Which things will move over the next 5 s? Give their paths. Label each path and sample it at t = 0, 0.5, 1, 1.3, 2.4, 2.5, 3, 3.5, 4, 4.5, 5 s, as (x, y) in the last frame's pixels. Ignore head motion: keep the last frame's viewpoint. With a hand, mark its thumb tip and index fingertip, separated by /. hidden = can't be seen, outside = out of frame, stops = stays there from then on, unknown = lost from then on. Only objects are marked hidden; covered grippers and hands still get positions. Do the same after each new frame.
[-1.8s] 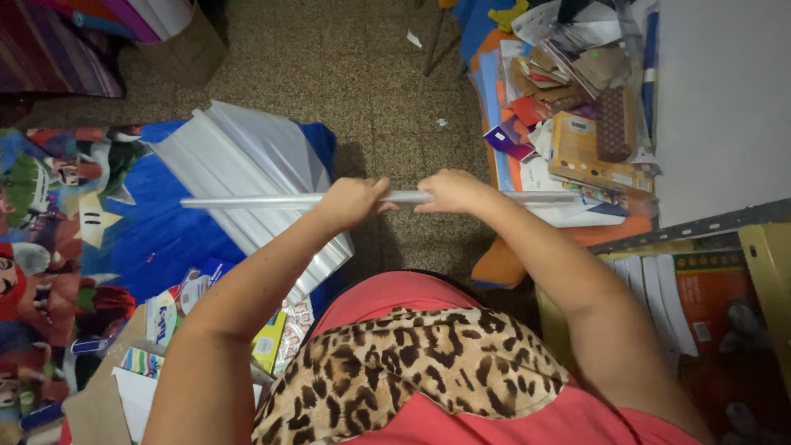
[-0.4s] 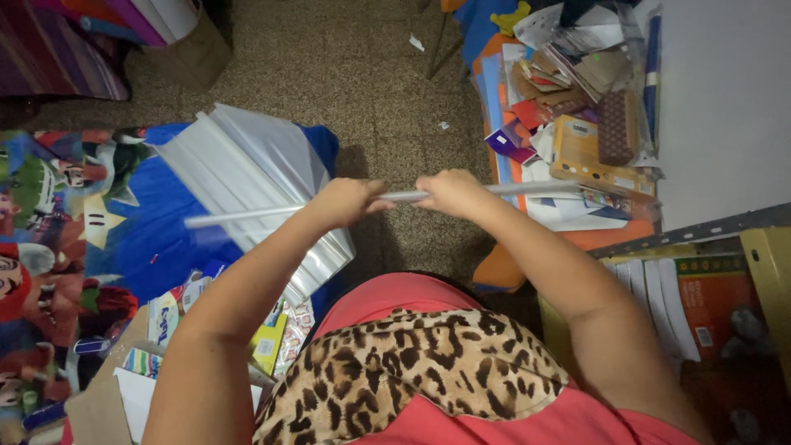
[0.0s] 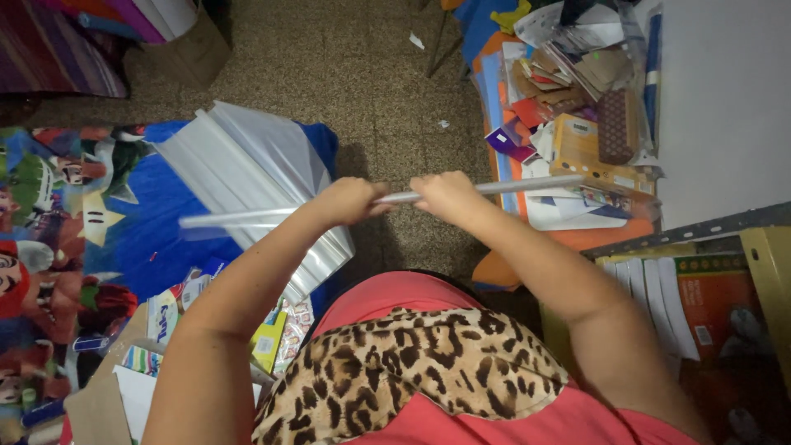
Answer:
rolled clear plastic sheet: (386, 199) (389, 197) (406, 193) (420, 190) (436, 168) (442, 168) (407, 178) (380, 175) stops
left hand: (389, 210)/(382, 200) (388, 210)/(390, 200) (347, 203)/(351, 189) (326, 201)/(332, 188) (296, 172)/(258, 128) (304, 178)/(267, 122) (383, 198)/(384, 172) (341, 185)/(342, 178) (331, 184)/(332, 177) stops
right hand: (418, 206)/(416, 191) (425, 201)/(421, 186) (453, 200)/(454, 192) (470, 197)/(469, 187) (481, 184)/(485, 174) (478, 182)/(483, 172) (436, 182)/(436, 169) (497, 168)/(503, 157) (536, 161)/(571, 126) (544, 151)/(559, 141) (545, 150)/(552, 142)

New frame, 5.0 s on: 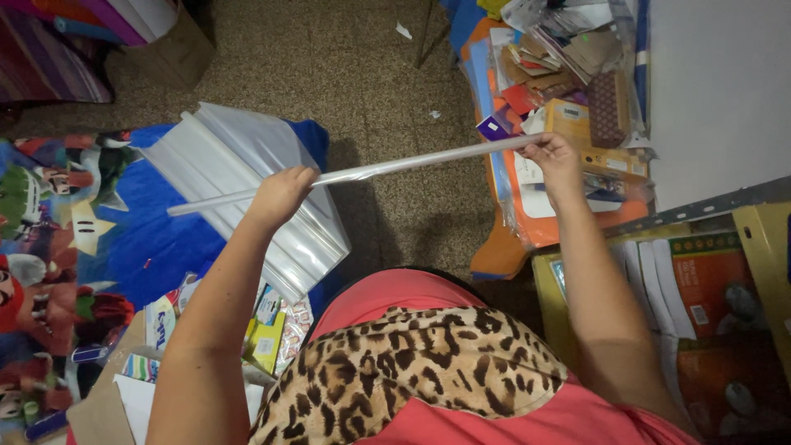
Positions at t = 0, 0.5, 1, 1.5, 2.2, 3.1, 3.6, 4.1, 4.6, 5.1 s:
rolled clear plastic sheet: (361, 172) (358, 172) (362, 174) (366, 178) (366, 179) (363, 181) (358, 185) (368, 191) (370, 188) (392, 180)
left hand: (314, 186)/(311, 180) (312, 187)/(311, 179) (314, 190)/(311, 182) (321, 196)/(316, 191) (328, 195)/(323, 192) (323, 196)/(319, 190) (341, 192)/(333, 184) (365, 206)/(356, 195) (360, 197)/(356, 189) (376, 187)/(382, 189)
right hand: (525, 144)/(532, 135) (523, 146)/(526, 140) (518, 151)/(531, 144) (524, 147)/(534, 143) (533, 143)/(552, 133) (536, 144)/(563, 130) (414, 212)/(403, 155) (420, 190)/(419, 178) (428, 187)/(429, 171) (407, 196)/(422, 174)

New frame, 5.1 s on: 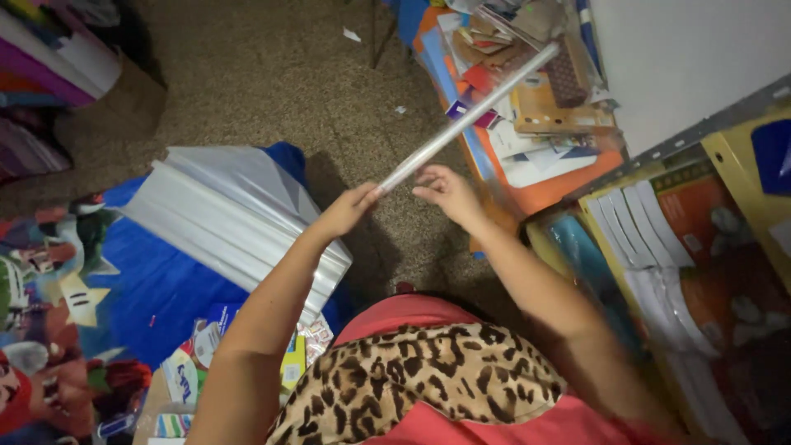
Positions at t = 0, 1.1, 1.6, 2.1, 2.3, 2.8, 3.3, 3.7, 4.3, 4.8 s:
rolled clear plastic sheet: (393, 180) (511, 230) (522, 248) (558, 245) (571, 244) (574, 245) (585, 248) (592, 252) (610, 271) (599, 270)
small white paper piece: hidden outside outside outside outside outside outside outside (711, 319) (684, 310)
left hand: (380, 190)/(384, 192) (499, 248)/(499, 235) (521, 262)/(516, 245) (556, 258)/(557, 244) (566, 259)/(567, 244) (568, 261)/(570, 245) (579, 266)/(581, 249) (588, 269)/(589, 254) (612, 289)/(609, 261) (594, 281)/(591, 263)
right hand: (413, 193)/(422, 168) (509, 229)/(503, 216) (524, 246)/(531, 236) (725, 247)/(764, 232) (754, 264)/(781, 246) outside outside outside (618, 283)/(657, 268) (601, 281)/(642, 264)

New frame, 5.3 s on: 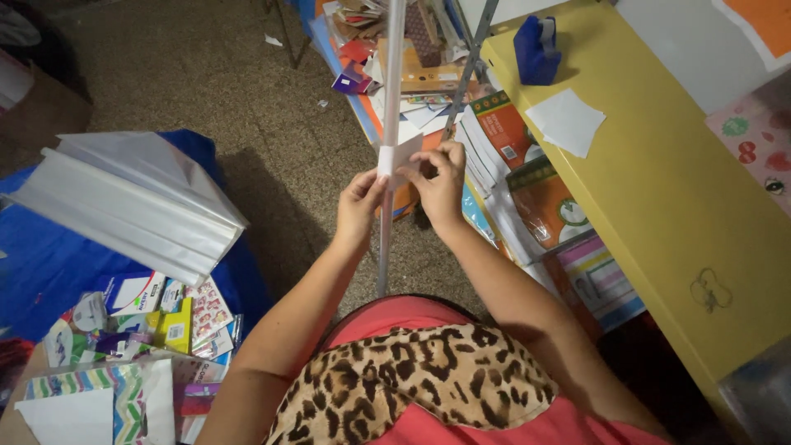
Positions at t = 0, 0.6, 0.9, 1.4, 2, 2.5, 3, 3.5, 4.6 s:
rolled clear plastic sheet: (388, 166) (407, 171) (428, 175) (419, 173) (401, 171) (402, 172) (391, 169) (360, 167) (364, 132)
small white paper piece: (398, 158) (398, 157) (407, 165) (405, 172) (404, 171) (405, 171) (392, 168) (357, 165) (362, 127)
left hand: (385, 176)/(386, 166) (401, 177)/(397, 170) (414, 186)/(378, 177) (397, 190)/(390, 180) (387, 187)/(384, 170) (390, 191)/(389, 171) (389, 187)/(391, 173) (364, 183)/(366, 171) (371, 147)/(374, 140)
right hand: (397, 169)/(417, 161) (410, 172)/(411, 166) (415, 177)/(421, 171) (407, 174)/(424, 162) (399, 166)/(407, 169) (404, 167)/(411, 165) (383, 170)/(405, 145) (359, 166)/(369, 145) (355, 138)/(364, 131)

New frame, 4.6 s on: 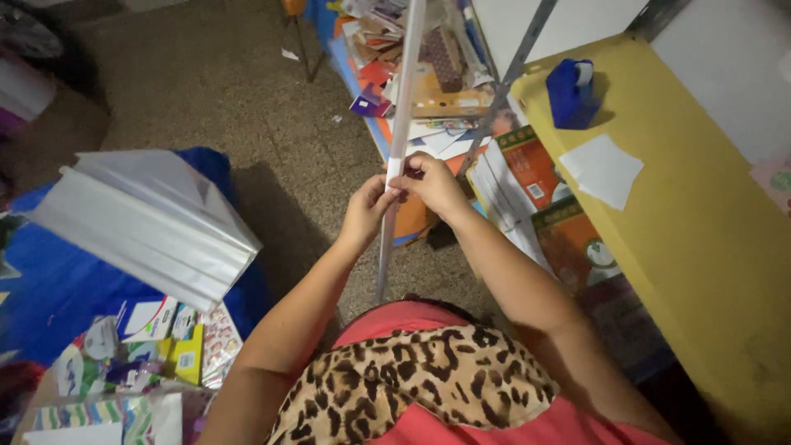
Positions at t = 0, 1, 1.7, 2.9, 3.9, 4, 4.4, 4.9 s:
rolled clear plastic sheet: (394, 174) (429, 108) (448, 96) (447, 99) (443, 99) (443, 100) (429, 96) (387, 90)
small white paper piece: (394, 173) (430, 106) (448, 95) (447, 98) (444, 97) (443, 98) (429, 93) (387, 89)
left hand: (401, 191)/(403, 183) (435, 120)/(438, 120) (453, 107)/(456, 107) (450, 110)/(453, 108) (445, 111)/(447, 105) (445, 112)/(446, 106) (431, 110)/(433, 103) (395, 111)/(388, 88)
right hand: (385, 181)/(394, 173) (571, 74)/(583, 79) (580, 68)/(581, 79) (582, 91)/(578, 98) (514, 99)/(540, 85) (482, 96)/(505, 79) (430, 107)/(445, 83) (376, 95)/(390, 78)

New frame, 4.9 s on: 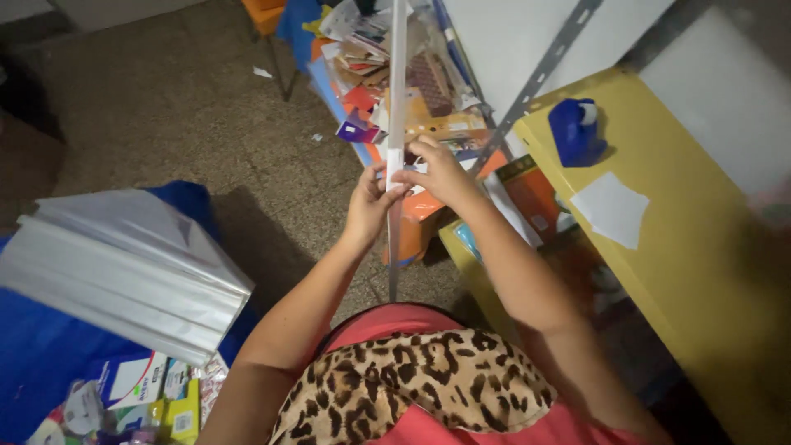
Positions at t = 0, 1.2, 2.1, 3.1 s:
rolled clear plastic sheet: (395, 167) (312, 51) outside outside
small white paper piece: (395, 166) (312, 49) outside outside
left hand: (404, 186)/(394, 160) (320, 68)/(314, 61) (232, 20)/(233, 19) outside
right hand: (387, 177)/(400, 157) (305, 63)/(320, 62) outside outside

